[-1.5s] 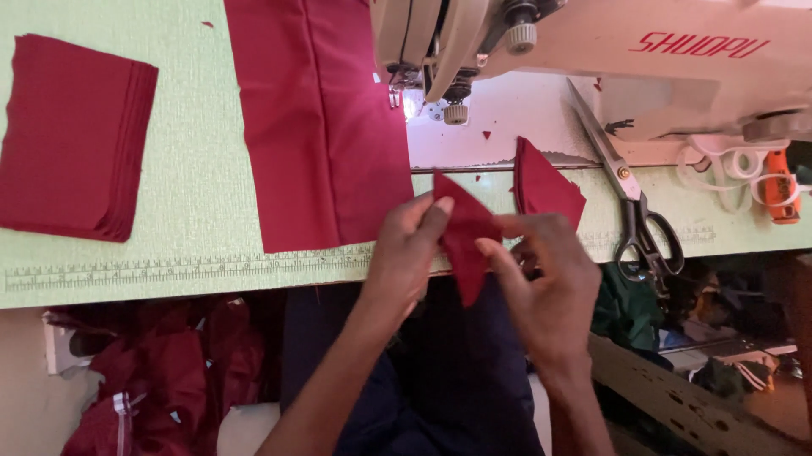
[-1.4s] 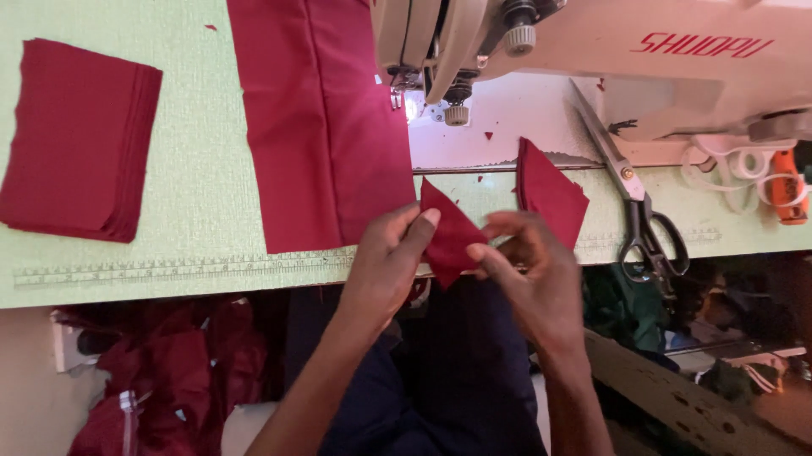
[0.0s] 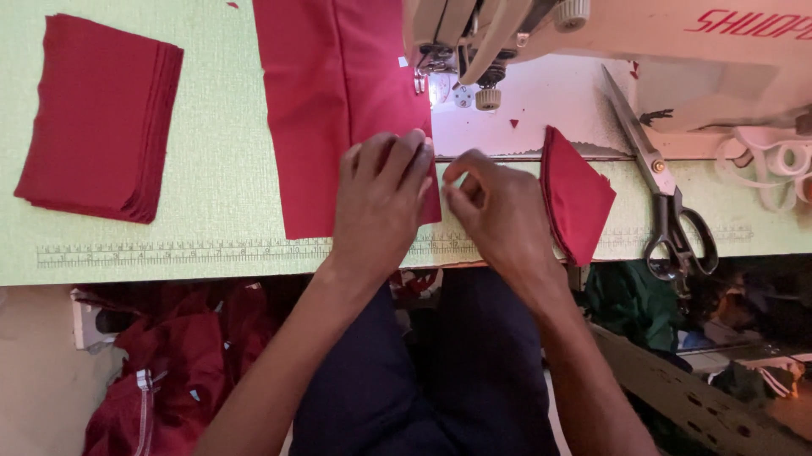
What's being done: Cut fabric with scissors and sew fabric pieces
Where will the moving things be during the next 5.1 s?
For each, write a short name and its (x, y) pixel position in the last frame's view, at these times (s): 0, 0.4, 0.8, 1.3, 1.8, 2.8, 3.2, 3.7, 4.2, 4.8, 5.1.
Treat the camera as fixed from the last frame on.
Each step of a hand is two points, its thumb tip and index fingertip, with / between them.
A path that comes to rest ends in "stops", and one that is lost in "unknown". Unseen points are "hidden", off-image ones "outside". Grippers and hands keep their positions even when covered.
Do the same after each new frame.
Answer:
long red fabric panel: (345, 108) (343, 102) (342, 72) (337, 56) (345, 52) (328, 25) (325, 18) (319, 15) stops
small triangular red fabric piece: (428, 184) (426, 171) (419, 140) (416, 127) (403, 116) (399, 81) (397, 40) (387, 68) stops
long red fabric panel: hidden hidden hidden hidden hidden hidden hidden (117, 105) (132, 103) (299, 176) (366, 249)
left hand: (433, 170)/(430, 147) (430, 176)/(428, 140) (426, 153)/(423, 120) (421, 138)/(420, 103) (409, 168)/(420, 153) (412, 132)/(415, 127) (396, 92)/(408, 89) (112, 124)/(119, 131) (127, 119)/(129, 131) (385, 226)/(377, 214) (358, 213)/(384, 189)
right hand: (450, 188)/(444, 176) (449, 134)/(434, 121) (444, 124)/(430, 103) (452, 123)/(430, 82) (450, 163)/(430, 140) (706, 159)/(695, 163) (471, 204)/(469, 204) (466, 201)/(461, 200) (468, 205)/(461, 200) (389, 228)/(397, 191) (405, 296)/(381, 279)

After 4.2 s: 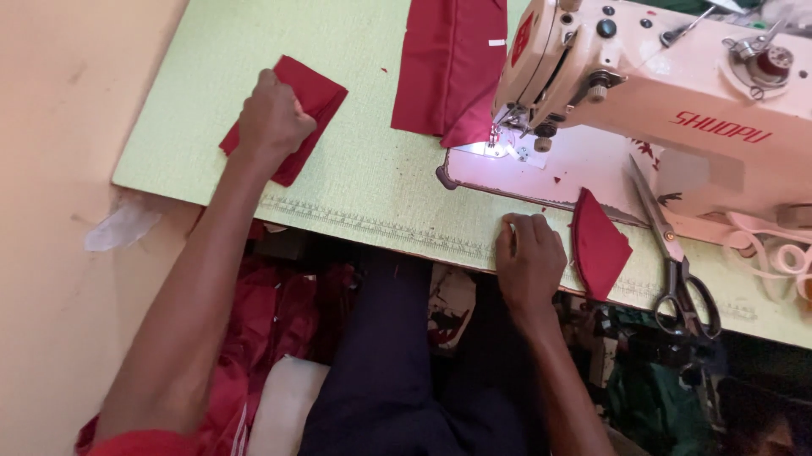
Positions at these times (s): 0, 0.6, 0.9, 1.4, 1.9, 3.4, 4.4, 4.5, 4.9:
long red fabric panel: (304, 111) (414, 173) (449, 227) (419, 271) (445, 232) (452, 184) stops
small triangular red fabric piece: hidden hidden hidden hidden hidden (577, 238) (579, 248) (573, 244) (545, 215)
left hand: (296, 121)/(295, 127) (449, 220)/(446, 210) (433, 206)/(457, 191) (401, 205)/(421, 193) (475, 143)/(473, 142) (549, 207)/(551, 204) (530, 218)/(534, 216) (532, 218)/(535, 216) (556, 226)/(555, 202)
right hand: (511, 226)/(507, 220) (450, 226)/(463, 200) (455, 266)/(444, 244) (415, 348)/(416, 332) (448, 350)/(456, 359) (585, 214)/(594, 213) (568, 234)/(571, 230) (570, 231)/(571, 229) (588, 207)/(585, 208)

